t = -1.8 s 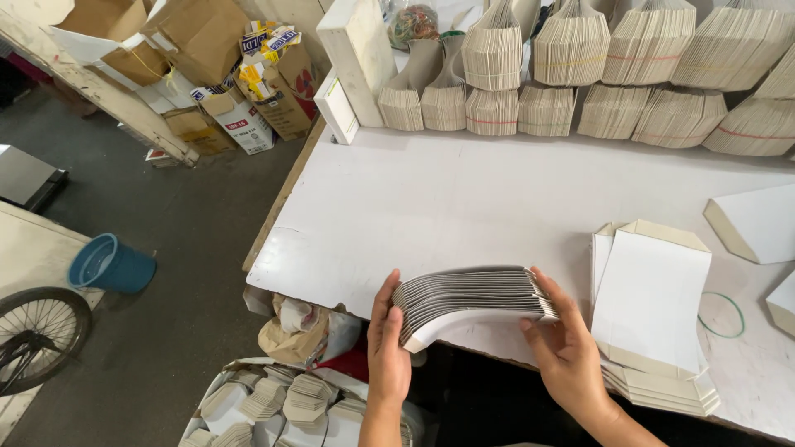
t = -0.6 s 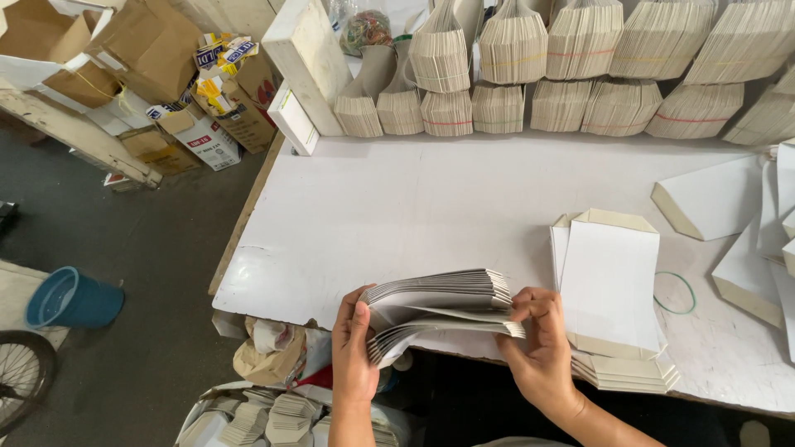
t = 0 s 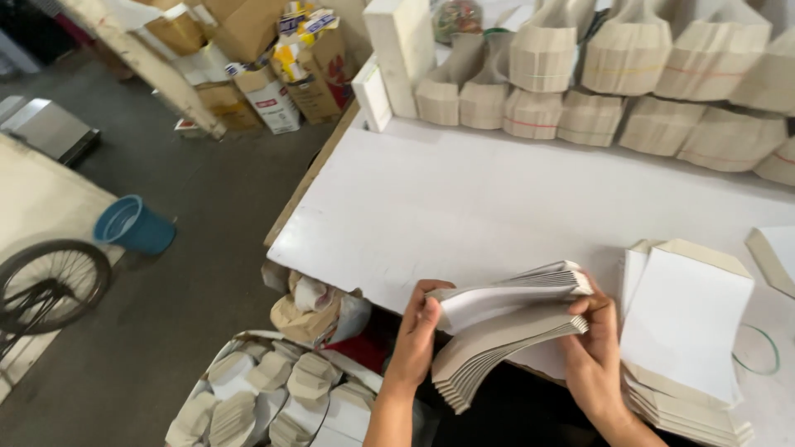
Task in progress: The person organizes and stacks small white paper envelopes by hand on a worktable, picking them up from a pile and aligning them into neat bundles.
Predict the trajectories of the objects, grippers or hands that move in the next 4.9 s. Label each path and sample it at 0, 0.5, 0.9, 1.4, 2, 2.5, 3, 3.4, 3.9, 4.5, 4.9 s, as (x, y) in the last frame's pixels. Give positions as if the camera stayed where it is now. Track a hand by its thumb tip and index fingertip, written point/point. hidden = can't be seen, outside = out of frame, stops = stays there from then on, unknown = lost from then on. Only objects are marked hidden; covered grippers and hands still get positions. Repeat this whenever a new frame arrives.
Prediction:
stack of white paper envelopes: (509, 323) (506, 314) (512, 324) (509, 417) (480, 295) (484, 294) (503, 322) (500, 352) (479, 275) (473, 271) (473, 271)
stack of white paper envelopes: (683, 329) (683, 329) (683, 329) (683, 329) (683, 329) (683, 329) (683, 329) (683, 329) (683, 329) (644, 316) (650, 329)
left hand: (428, 298)/(448, 291) (426, 316)/(455, 307) (480, 357)/(440, 302) (475, 398)/(475, 377) (461, 330)/(406, 256) (469, 346)/(411, 264) (464, 319)/(433, 280) (475, 352)/(456, 315) (472, 276)/(442, 241) (527, 297)/(512, 264) (621, 334)/(595, 279)
right hand: (561, 334)/(571, 314) (565, 307)/(583, 293) (574, 321)/(596, 281) (549, 339)/(522, 388) (596, 306)/(547, 273) (571, 303)/(551, 267) (593, 308)/(566, 302) (580, 318)/(562, 318) (629, 366)/(661, 324) (609, 407)/(626, 398) (667, 375)/(670, 362)

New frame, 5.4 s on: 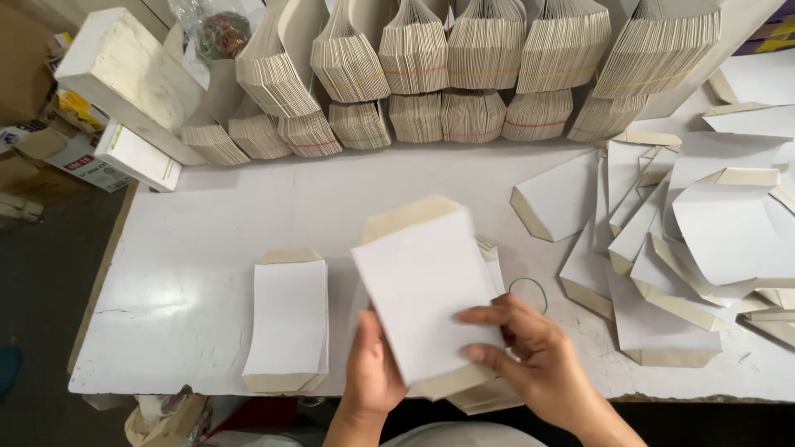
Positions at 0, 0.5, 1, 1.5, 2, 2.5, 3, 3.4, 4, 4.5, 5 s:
stack of white paper envelopes: (426, 298) (367, 336) (421, 401) (369, 376) (356, 393) (359, 383) (393, 433) (416, 424) (341, 402) (384, 383) (380, 403)
left hand: (372, 314)/(405, 267) (287, 346)/(378, 273) (332, 361)/(424, 303) (343, 395)/(398, 321) (317, 370)/(382, 323) (324, 356)/(387, 314) (348, 406)/(441, 361) (404, 444)/(445, 362) (287, 383)/(360, 321) (351, 387)/(416, 346) outside/(416, 341)
right hand: (469, 347)/(463, 317) (403, 428)/(406, 374) (434, 369)/(461, 314) (409, 437)/(411, 417) (481, 353)/(479, 322) (492, 340)/(492, 332) (402, 404)/(426, 345) (441, 350)/(421, 320) (481, 371)/(476, 336) outside/(419, 414) (475, 359)/(474, 314)

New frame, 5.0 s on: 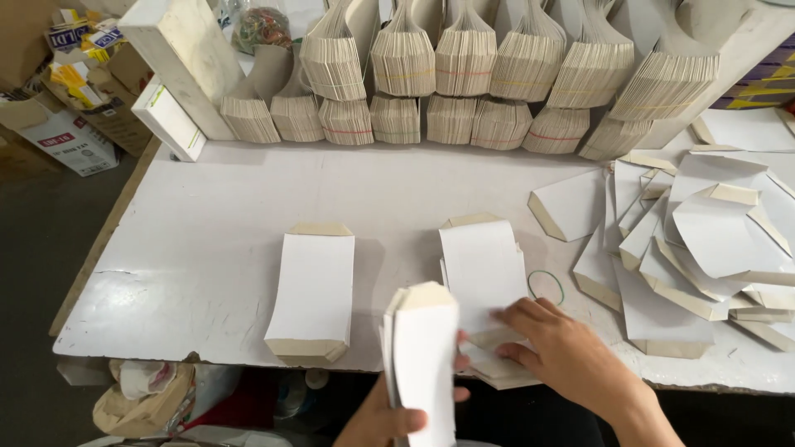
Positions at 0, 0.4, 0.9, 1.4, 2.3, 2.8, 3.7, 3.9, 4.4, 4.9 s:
stack of white paper envelopes: (422, 366) (396, 353) (468, 374) (433, 375) (494, 382) (397, 366) (408, 374) (383, 359) (489, 385) (403, 358)
left hand: (432, 410)/(437, 324) (388, 353)/(401, 310) (448, 426)/(470, 335) (406, 413)/(440, 335) (416, 397)/(441, 337) (397, 408)/(408, 319) (415, 428)/(420, 344) (391, 397)/(393, 314) (457, 429)/(464, 350) (402, 390)/(406, 318)
right hand: (497, 339)/(495, 299) (467, 375)/(479, 367) (490, 327)/(506, 286) (496, 361)/(492, 325) (486, 353)/(521, 305) (503, 397)/(500, 367) (504, 375)/(505, 327) (500, 395)/(502, 367) (485, 354)/(520, 301) (508, 389)/(510, 366)

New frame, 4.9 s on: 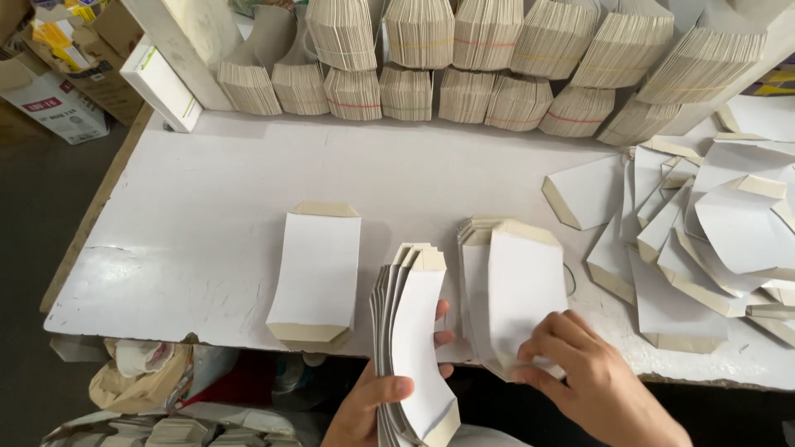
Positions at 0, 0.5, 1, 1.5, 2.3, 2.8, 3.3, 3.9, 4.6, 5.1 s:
stack of white paper envelopes: (412, 348) (504, 370) (393, 340) (508, 374) (498, 363) (399, 340) (465, 348) (510, 368) (435, 338) (486, 367)
left hand: (414, 382)/(416, 304) (454, 422)/(466, 331) (400, 378)/(395, 289) (434, 408)/(443, 313) (432, 388)/(440, 313) (396, 366)/(402, 294) (453, 390)/(473, 335) (438, 398)/(464, 325) (436, 376)/(449, 322) (446, 415)/(459, 332)
right hand: (518, 381)/(521, 358) (514, 336)/(550, 283) (512, 381)/(523, 368) (535, 348)/(605, 296) (491, 387)/(525, 371) (521, 391)/(522, 363) (458, 423)/(480, 436) (550, 323)/(580, 289) (476, 414)/(509, 418) (566, 307)/(585, 292)

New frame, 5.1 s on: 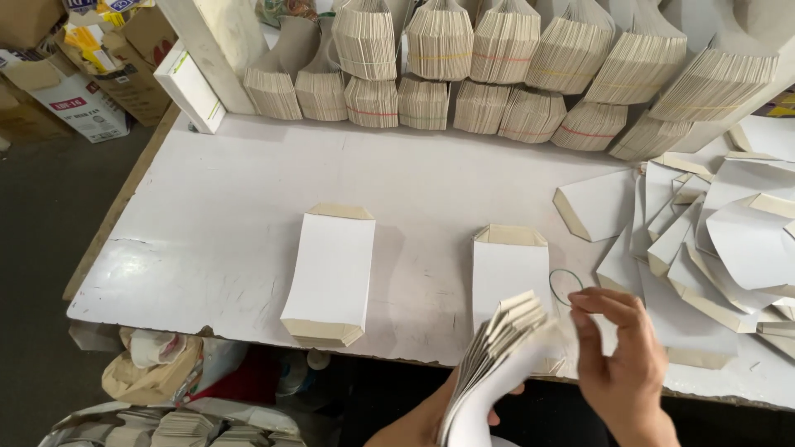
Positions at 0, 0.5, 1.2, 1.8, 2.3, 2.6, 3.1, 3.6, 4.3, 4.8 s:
stack of white paper envelopes: (491, 370) (436, 346) (537, 405) (521, 378) (449, 346) (428, 339) (429, 342) (447, 343) (456, 348) (498, 372)
left hand: (452, 414)/(463, 336) (433, 406)/(448, 331) (496, 442)/(504, 353) (495, 445)/(503, 353) (464, 411)/(463, 314) (444, 398)/(448, 308) (442, 395)/(444, 317) (436, 379)/(457, 325) (443, 391)/(460, 333) unknown
right hand: (570, 313)/(589, 298) (510, 375)/(516, 336) (612, 331)/(609, 297) (564, 333)/(559, 306) (487, 424)/(480, 402) (509, 394)/(513, 377) (495, 401)/(513, 387) (468, 431)/(485, 428) (470, 423)/(488, 411) (494, 357)/(515, 295)

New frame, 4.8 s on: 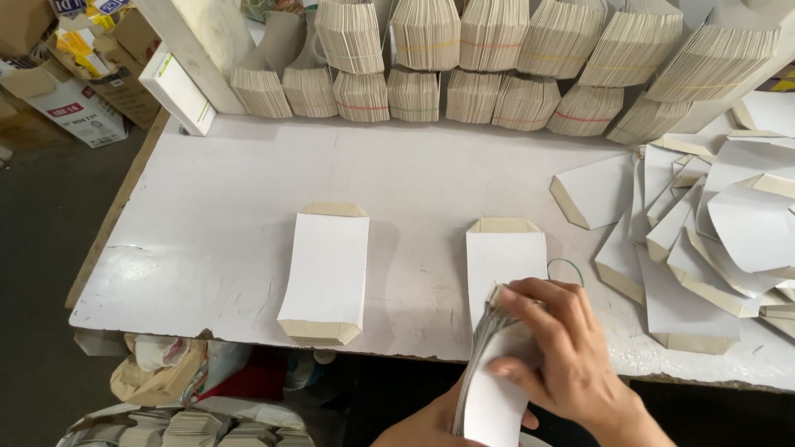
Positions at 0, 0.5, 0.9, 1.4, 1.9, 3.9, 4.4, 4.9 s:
stack of white paper envelopes: (494, 370) (497, 371) (497, 372) (503, 371) (509, 368) hidden (474, 287) (409, 294)
right hand: (491, 355)/(511, 291) (499, 340)/(520, 293) (498, 349)/(507, 316) (527, 347)/(527, 333) (519, 332)/(526, 312) (566, 300)/(557, 268) (473, 260)/(480, 228) (463, 247)/(437, 201)

